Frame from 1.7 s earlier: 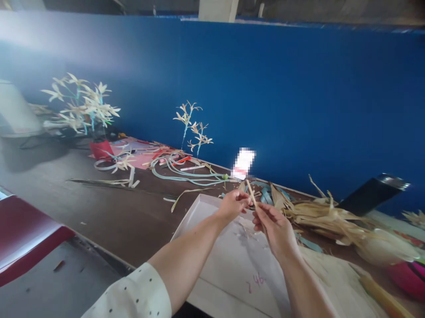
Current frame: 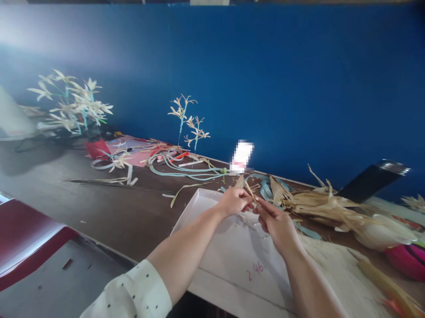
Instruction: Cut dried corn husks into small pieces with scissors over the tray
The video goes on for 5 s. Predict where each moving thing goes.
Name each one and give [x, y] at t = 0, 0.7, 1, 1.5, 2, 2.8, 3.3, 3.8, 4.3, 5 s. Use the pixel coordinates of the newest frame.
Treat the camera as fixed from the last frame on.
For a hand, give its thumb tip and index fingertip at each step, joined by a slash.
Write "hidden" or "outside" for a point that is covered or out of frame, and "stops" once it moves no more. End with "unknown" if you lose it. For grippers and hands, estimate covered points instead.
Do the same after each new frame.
thin stick wrapped in corn husk: [252, 194] [273, 193] [252, 193] [255, 194] [288, 191] [278, 190] [273, 190] [254, 196] [256, 194] [253, 196]
left hand: [255, 198]/[253, 202] [253, 195]/[251, 200] [253, 196]/[253, 199] [256, 197]/[253, 202] [248, 206]/[250, 211] [242, 215]/[237, 216] [239, 215]/[240, 218] [253, 206]/[248, 205] [257, 201]/[254, 202] [255, 200]/[255, 201]
right hand: [257, 205]/[255, 197] [272, 202]/[275, 192] [257, 203]/[255, 195] [259, 204]/[258, 196] [285, 199]/[290, 192] [278, 199]/[281, 192] [273, 200]/[274, 193] [259, 208]/[257, 201] stops

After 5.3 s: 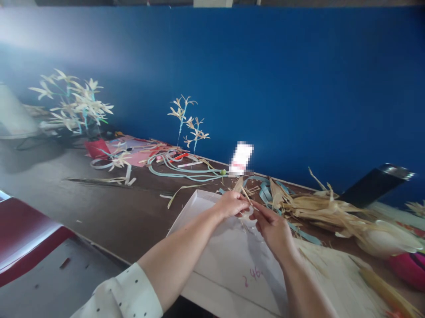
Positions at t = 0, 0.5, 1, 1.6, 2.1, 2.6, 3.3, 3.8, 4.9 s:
thin stick wrapped in corn husk: [248, 198] [252, 196] [250, 196] [251, 196] [252, 194] [276, 195] [260, 195] [254, 196] [277, 194]
left hand: [250, 205]/[249, 205] [259, 202]/[254, 204] [259, 203]/[254, 207] [258, 202]/[254, 208] [256, 199]/[252, 206] [251, 197]/[250, 204] [253, 200]/[252, 206] [253, 200]/[252, 206] [248, 213]/[245, 217]
right hand: [254, 211]/[251, 201] [257, 208]/[255, 200] [257, 209]/[255, 201] [257, 209]/[254, 201] [257, 207]/[257, 199] [273, 204]/[277, 196] [262, 205]/[263, 199] [257, 207]/[255, 200] [276, 203]/[279, 195]

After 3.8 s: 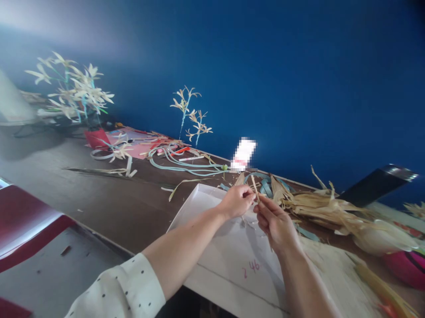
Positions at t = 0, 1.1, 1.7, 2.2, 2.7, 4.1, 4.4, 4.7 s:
thin stick wrapped in corn husk: [256, 192] [280, 190] [278, 190] [277, 189] [275, 189] [265, 193] [264, 193] [257, 197]
left hand: [255, 196]/[254, 201] [250, 208]/[246, 212] [239, 214]/[237, 215] [240, 214]/[241, 217] [238, 213]/[242, 214] [239, 213]/[240, 214] [243, 212]/[244, 212] [248, 207]/[247, 206]
right hand: [259, 203]/[257, 195] [279, 199]/[281, 192] [277, 200]/[280, 192] [276, 200]/[278, 193] [275, 199]/[275, 192] [266, 201]/[264, 197] [265, 202]/[263, 198] [260, 206]/[259, 202]

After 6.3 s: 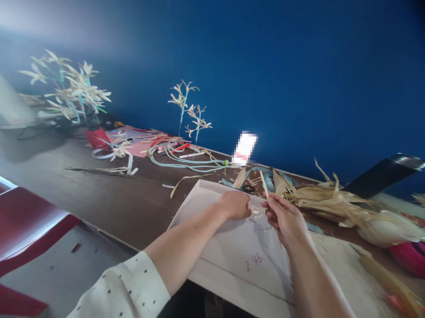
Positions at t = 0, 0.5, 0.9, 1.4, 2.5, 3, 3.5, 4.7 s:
thin stick wrapped in corn husk: [265, 186] [264, 187] [263, 186] [261, 187] [258, 187] [257, 188] stops
left hand: [249, 210]/[246, 210] [246, 210]/[246, 210] [251, 200]/[250, 201] [256, 195]/[255, 197] [259, 192]/[257, 195] [263, 195]/[258, 200] [257, 193]/[256, 198] [253, 194]/[254, 199]

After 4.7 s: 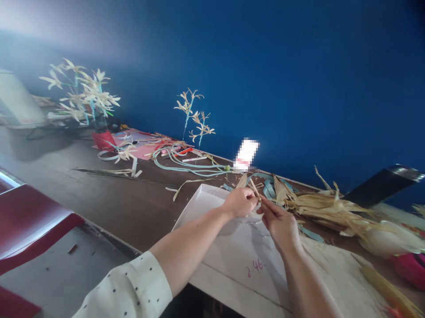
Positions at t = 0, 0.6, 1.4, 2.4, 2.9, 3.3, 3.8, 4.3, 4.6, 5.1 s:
thin stick wrapped in corn husk: [256, 193] [256, 192] [255, 193] [281, 191] [280, 191] [278, 191] [278, 191] [276, 190] [267, 193] [259, 194]
left hand: [255, 200]/[256, 205] [255, 199]/[257, 204] [254, 199]/[256, 203] [253, 207]/[250, 212] [248, 219]/[241, 216] [243, 222]/[243, 221] [243, 217]/[242, 220] [244, 219]/[245, 220] [252, 206]/[249, 204] [257, 202]/[255, 199]
right hand: [261, 203]/[260, 197] [260, 205]/[257, 196] [260, 205]/[258, 197] [279, 200]/[283, 193] [279, 200]/[281, 193] [278, 200]/[279, 194] [277, 199]/[276, 195] [274, 200]/[275, 195] [268, 204]/[267, 198] [263, 206]/[262, 200]

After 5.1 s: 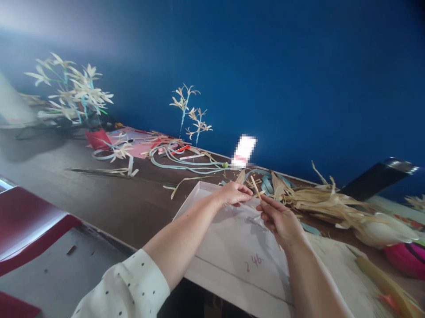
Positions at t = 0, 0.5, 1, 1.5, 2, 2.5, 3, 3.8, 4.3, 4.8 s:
thin stick wrapped in corn husk: [257, 190] [257, 190] [256, 191] [252, 192] [255, 189] [272, 187] [266, 184] [260, 187] [258, 187] [286, 186]
left hand: [254, 197]/[253, 195] [256, 197]/[254, 199] [256, 202]/[259, 200] [257, 199]/[255, 202] [260, 197]/[256, 203] [261, 192]/[257, 200] [256, 189]/[254, 196] [260, 192]/[256, 197] [257, 194]/[254, 199] [251, 193]/[252, 199]
right hand: [261, 202]/[260, 195] [260, 201]/[259, 194] [260, 201]/[258, 193] [257, 202]/[254, 194] [260, 200]/[256, 192] [273, 195]/[274, 189] [268, 195]/[268, 187] [262, 197]/[262, 187] [262, 197]/[262, 190] [282, 194]/[283, 188]

